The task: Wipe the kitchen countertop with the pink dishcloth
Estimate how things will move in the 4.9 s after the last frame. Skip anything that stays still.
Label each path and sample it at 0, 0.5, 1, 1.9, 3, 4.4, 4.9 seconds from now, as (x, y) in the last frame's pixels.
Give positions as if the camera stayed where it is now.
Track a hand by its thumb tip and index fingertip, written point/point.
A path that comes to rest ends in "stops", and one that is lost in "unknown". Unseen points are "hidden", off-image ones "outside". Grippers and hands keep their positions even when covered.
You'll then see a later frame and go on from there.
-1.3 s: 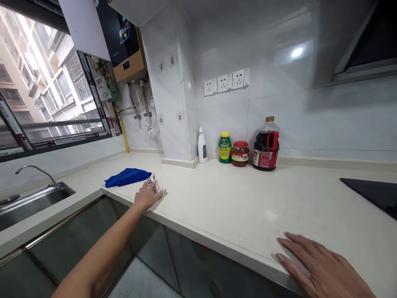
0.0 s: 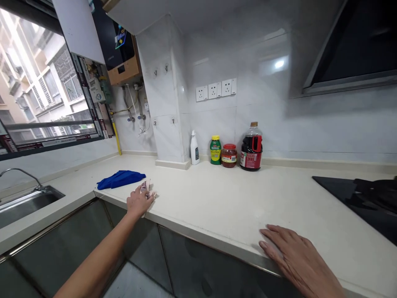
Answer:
pink dishcloth with purple stripes: (146, 193) (228, 219) (246, 238) (216, 238) (199, 205) (193, 222) (305, 261)
left hand: (152, 194)/(148, 193) (243, 234)/(236, 225) (233, 241)/(237, 226) (209, 220)/(207, 220) (174, 192)/(174, 194) stops
right hand: (266, 248)/(260, 236) (274, 241)/(263, 225) (258, 243)/(256, 210) (229, 212)/(226, 226) (193, 210)/(197, 197) (184, 226)/(180, 215) (306, 280)/(284, 259)

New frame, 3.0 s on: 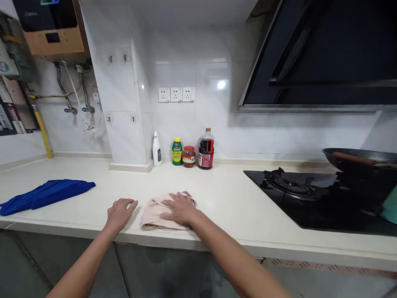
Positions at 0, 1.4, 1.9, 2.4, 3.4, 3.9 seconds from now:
pink dishcloth with purple stripes: (164, 212) (158, 232) (246, 239) (364, 250) (179, 238) (159, 240)
right hand: (158, 219)/(162, 203) (149, 239)/(144, 228) (247, 254)/(233, 242) (363, 261)/(355, 242) (172, 240)/(164, 232) (151, 241)/(144, 235)

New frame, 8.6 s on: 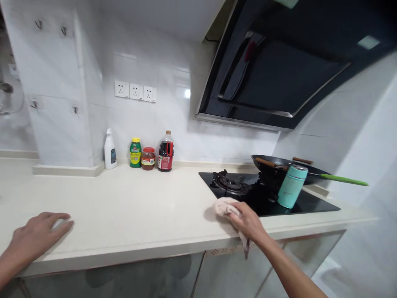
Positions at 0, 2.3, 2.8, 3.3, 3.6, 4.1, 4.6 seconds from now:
pink dishcloth with purple stripes: (232, 214) (192, 182) (212, 221) (203, 202) (150, 204) (144, 220) (217, 231)
left hand: (67, 219)/(67, 218) (69, 222)/(70, 221) (70, 221)/(71, 220) (41, 229)/(50, 221) (44, 225)/(51, 221) (45, 225)/(49, 220) (49, 225)/(50, 221)
right hand: (231, 211)/(228, 206) (193, 185)/(192, 183) (214, 229)/(212, 222) (195, 202)/(197, 196) (140, 206)/(145, 198) (141, 223)/(140, 216) (214, 236)/(212, 230)

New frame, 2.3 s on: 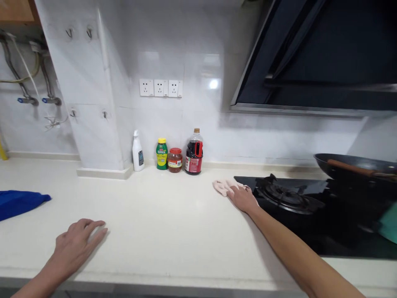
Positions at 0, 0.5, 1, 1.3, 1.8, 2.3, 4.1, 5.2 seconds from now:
pink dishcloth with purple stripes: (228, 189) (264, 251) (247, 219) (181, 216) (175, 239) (275, 268) (335, 297) (92, 287)
left hand: (102, 229)/(104, 226) (103, 229)/(104, 226) (79, 235)/(88, 225) (82, 231)/(89, 225) (82, 231)/(87, 224) (85, 233)/(87, 225) (85, 229)/(86, 226) outside/(91, 284)
right hand: (230, 193)/(227, 190) (271, 264)/(264, 251) (237, 219)/(237, 210) (170, 219)/(174, 207) (172, 243)/(170, 231) (273, 277)/(265, 262) outside outside/(78, 297)

